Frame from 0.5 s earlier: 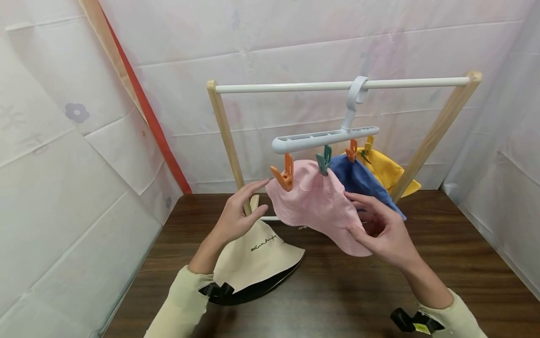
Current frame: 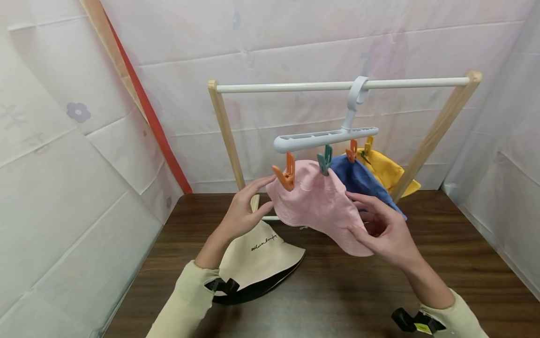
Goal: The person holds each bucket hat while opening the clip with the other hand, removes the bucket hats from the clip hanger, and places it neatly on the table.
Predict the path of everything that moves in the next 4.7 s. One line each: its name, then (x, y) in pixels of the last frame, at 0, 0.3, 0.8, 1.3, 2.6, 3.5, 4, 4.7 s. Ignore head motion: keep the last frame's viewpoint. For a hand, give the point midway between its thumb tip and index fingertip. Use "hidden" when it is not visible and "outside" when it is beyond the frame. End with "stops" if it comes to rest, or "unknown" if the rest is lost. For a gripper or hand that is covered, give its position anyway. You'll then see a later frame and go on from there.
left hand: (267, 191) (270, 190) (273, 186) (276, 184) (281, 184) (284, 186) (287, 188) (280, 196)

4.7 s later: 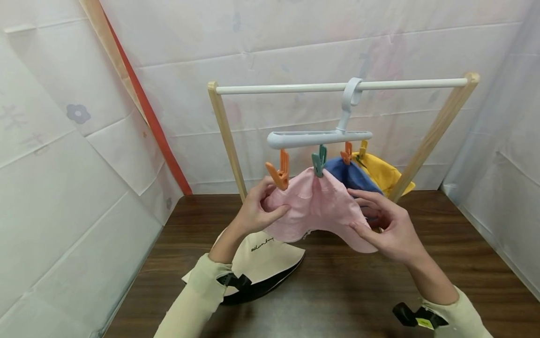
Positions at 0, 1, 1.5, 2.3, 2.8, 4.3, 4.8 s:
right hand: (345, 209) (351, 207) (353, 196) (343, 179) (338, 170) (319, 166) (317, 162)

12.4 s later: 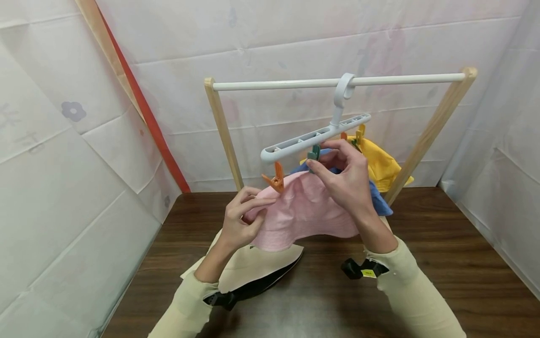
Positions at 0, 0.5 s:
pink bucket hat: (299, 210) (283, 211)

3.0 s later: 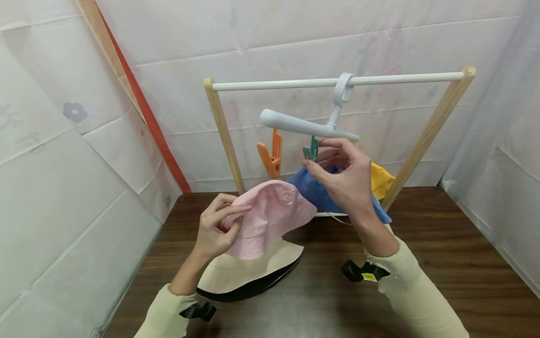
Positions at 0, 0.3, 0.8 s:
right hand: (306, 152) (304, 157) (307, 164)

